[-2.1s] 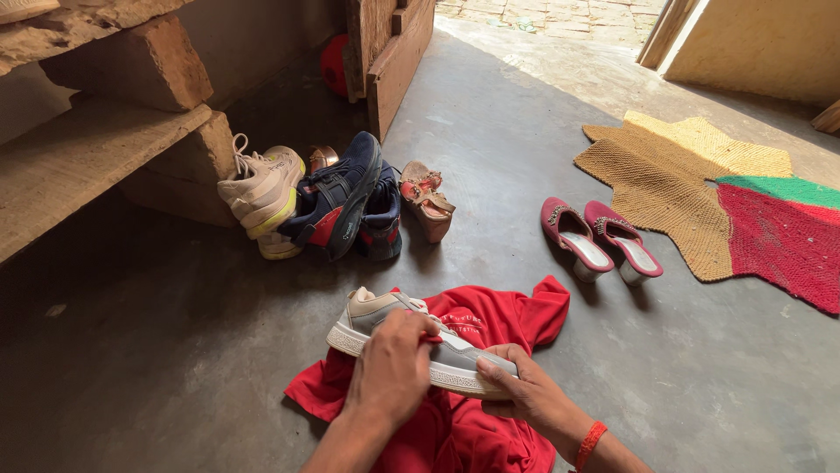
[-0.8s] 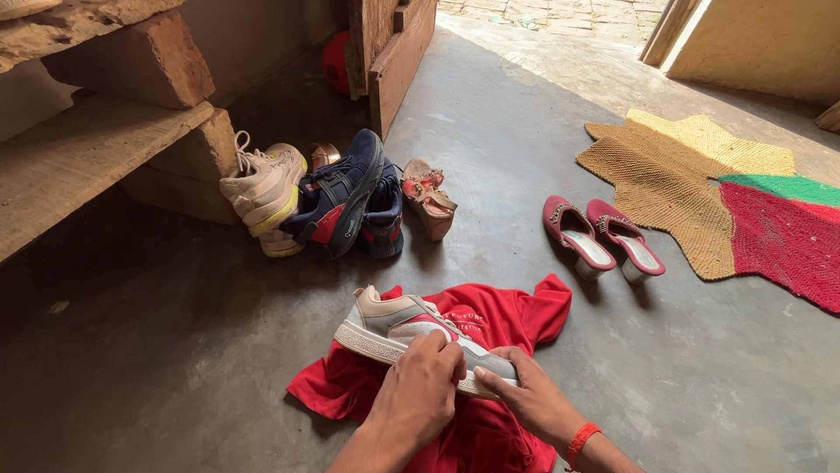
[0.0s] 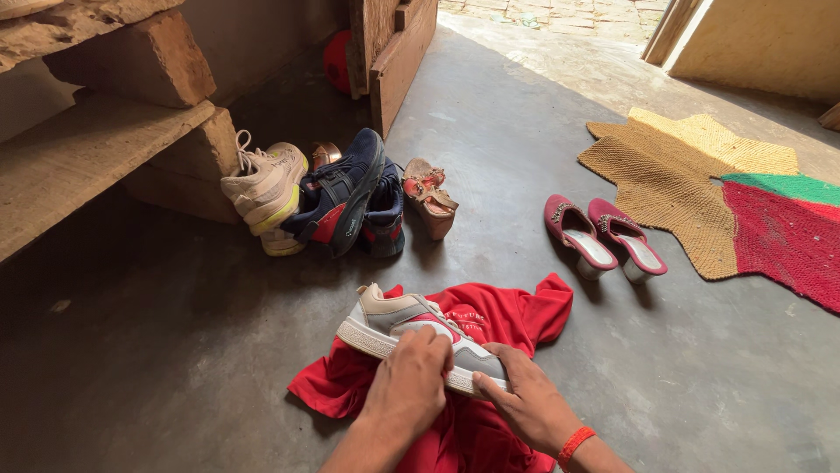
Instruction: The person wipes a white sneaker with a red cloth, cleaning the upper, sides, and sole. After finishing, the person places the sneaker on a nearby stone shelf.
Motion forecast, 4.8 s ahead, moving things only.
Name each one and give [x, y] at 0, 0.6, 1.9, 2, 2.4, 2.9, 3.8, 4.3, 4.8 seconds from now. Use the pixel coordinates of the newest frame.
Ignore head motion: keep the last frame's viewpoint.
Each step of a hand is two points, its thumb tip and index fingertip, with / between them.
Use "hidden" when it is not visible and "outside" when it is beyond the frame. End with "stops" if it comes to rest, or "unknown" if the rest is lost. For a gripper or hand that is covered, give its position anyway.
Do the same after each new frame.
left hand: [438, 368]/[441, 364] [425, 359]/[434, 357] [444, 343]/[429, 306] [454, 346]/[438, 310] [431, 350]/[417, 302] [421, 339]/[426, 306] [432, 358]/[446, 323] [420, 352]/[435, 324] [406, 349]/[417, 349]
right hand: [478, 376]/[489, 348] [463, 390]/[484, 349] [457, 403]/[482, 356] [457, 404]/[481, 354] [455, 405]/[480, 353] [457, 402]/[481, 354] [456, 393]/[479, 357] stops

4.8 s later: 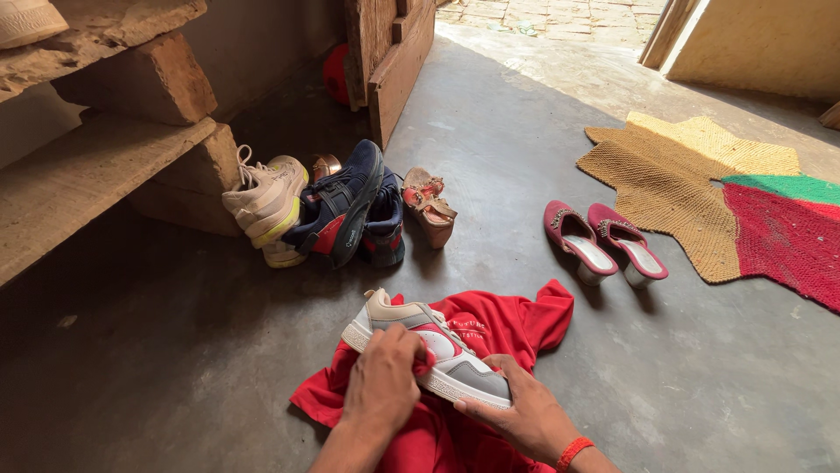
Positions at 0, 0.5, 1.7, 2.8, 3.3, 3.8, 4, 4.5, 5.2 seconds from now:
left hand: [406, 361]/[417, 359] [382, 367]/[387, 339] [374, 355]/[381, 337] [430, 379]/[435, 367] [415, 366]/[404, 366] [446, 392]/[462, 372] [439, 389]/[448, 381] [410, 373]/[413, 361] [396, 359]/[405, 351]
right hand: [460, 404]/[485, 366] [465, 399]/[487, 362] [472, 409]/[469, 340] [470, 412]/[480, 344] [478, 416]/[480, 345] stops

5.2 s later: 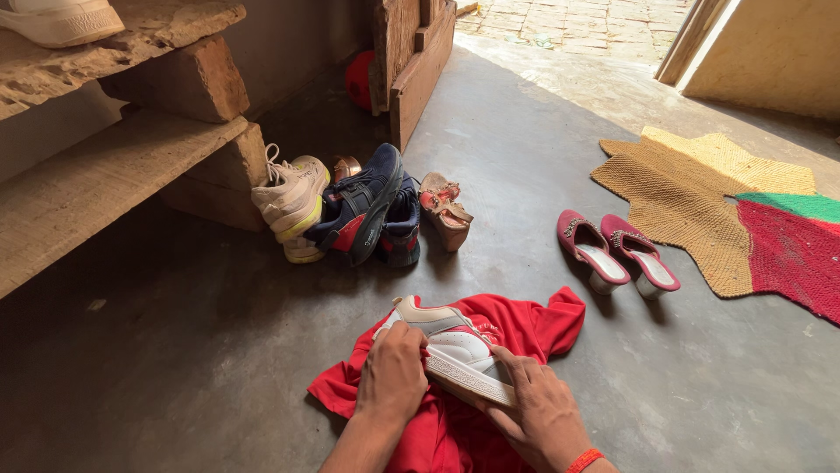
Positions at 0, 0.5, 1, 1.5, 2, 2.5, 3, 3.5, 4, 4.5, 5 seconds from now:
left hand: [412, 351]/[421, 345] [468, 376]/[470, 358] [449, 372]/[457, 363] [427, 355]/[433, 349] [439, 373]/[450, 363] [457, 369]/[467, 364] [461, 376]/[473, 368] [452, 367]/[463, 361] [411, 336]/[420, 329] [449, 356]/[459, 338] [470, 376]/[479, 341]

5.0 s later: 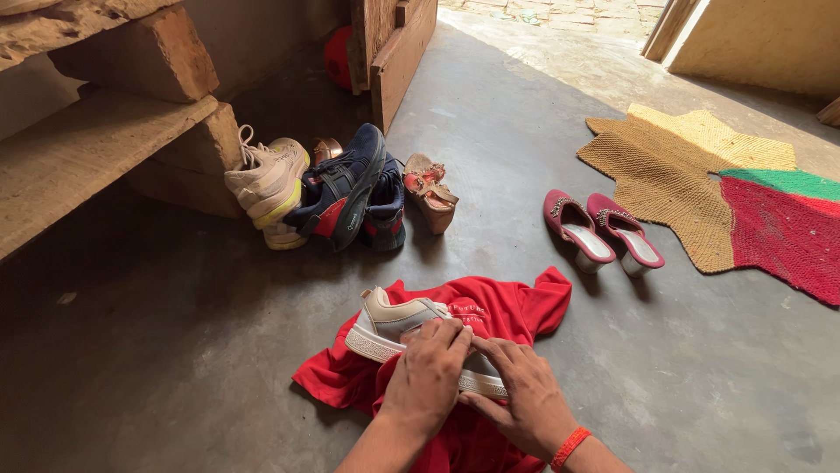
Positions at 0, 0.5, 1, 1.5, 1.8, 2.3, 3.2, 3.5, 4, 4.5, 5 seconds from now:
white and grey sneaker: [425, 343] [428, 349] [426, 348] [419, 361] [418, 369] [418, 368] [438, 355] [436, 352] [433, 354] [433, 342] [434, 342]
left hand: [456, 361]/[464, 326] [420, 330]/[424, 309] [423, 327]/[427, 305] [415, 328]/[415, 318] [462, 374]/[459, 369] [448, 369]/[453, 362] [396, 318]/[399, 299] [422, 326]/[431, 310] [411, 322]/[422, 309] [441, 343]/[446, 328] [420, 334]/[416, 331]
right hand: [464, 396]/[472, 334] [463, 402]/[468, 336] [462, 402]/[465, 335] [454, 426]/[457, 363] [452, 426]/[474, 337] [455, 419]/[472, 351] [471, 393]/[480, 362] [470, 393]/[482, 360] [463, 397]/[476, 347] [473, 380]/[475, 323] [470, 388]/[481, 326]

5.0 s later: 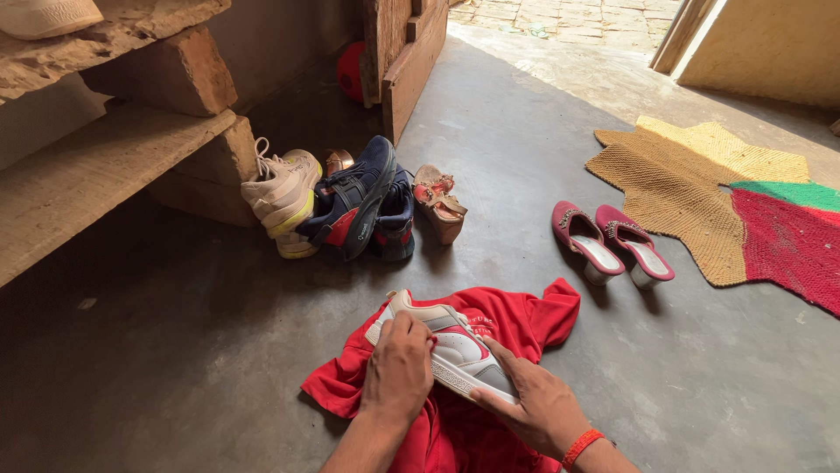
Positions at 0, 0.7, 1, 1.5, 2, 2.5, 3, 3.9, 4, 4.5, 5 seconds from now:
white and grey sneaker: [444, 349] [458, 366] [457, 364] [480, 356] [501, 372] [493, 356] [482, 354] [491, 350] [486, 348] [481, 351] [485, 343]
red cloth: [444, 390] [444, 399] [440, 394] [425, 398] [434, 386] [432, 392] [444, 397] [443, 394] [442, 391] [431, 384] [394, 383]
left hand: [430, 341]/[427, 338] [380, 344]/[377, 344] [379, 345]/[376, 346] [409, 325]/[396, 308] [430, 365]/[409, 342] [435, 349]/[430, 324] [450, 351]/[451, 331] [460, 353]/[451, 335] [453, 340]/[439, 326] [372, 317]/[375, 316] [409, 291]/[403, 284]
right hand: [479, 395]/[490, 334] [491, 411]/[493, 336] [449, 411]/[461, 309] [485, 401]/[502, 307] [497, 420]/[527, 325] [486, 399]/[514, 311] [489, 401]/[507, 316] [492, 396]/[511, 312] [489, 396]/[510, 312] [492, 400]/[512, 317] [490, 390]/[509, 310]

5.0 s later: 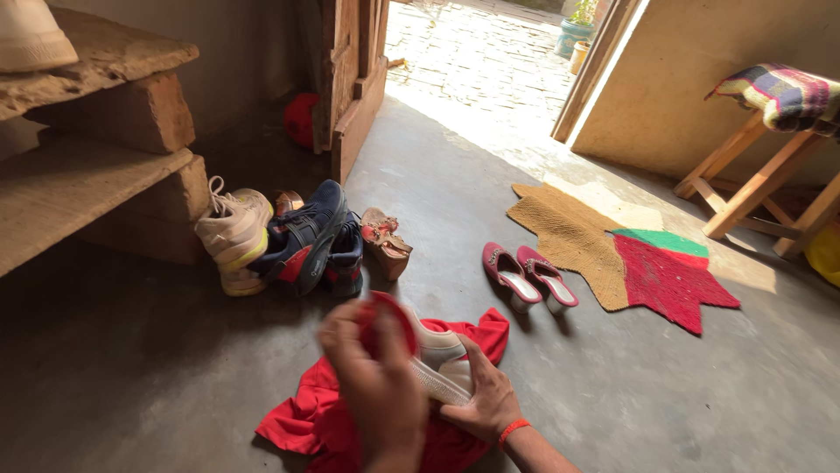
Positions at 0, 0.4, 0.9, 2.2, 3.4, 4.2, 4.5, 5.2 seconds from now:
white and grey sneaker: [436, 363] [429, 373] [435, 375] [441, 379] [444, 376] [443, 393] [442, 397] [446, 377]
red cloth: [370, 394] [387, 375] [384, 375] [390, 372] [390, 384] [390, 385] [387, 385] [392, 379]
left hand: [381, 312]/[374, 308] [453, 369]/[452, 340] [437, 367]/[436, 329] [401, 369]/[396, 319] [392, 341]/[384, 336] [374, 338]/[365, 326] [364, 338]/[372, 344] [467, 359]/[461, 337]
right hand: [442, 405]/[454, 332] [436, 403]/[449, 338] [435, 415]/[454, 338] [448, 415]/[453, 338] [451, 415]/[464, 338] [454, 428]/[458, 349] [454, 432]/[452, 353] [451, 412]/[466, 340]

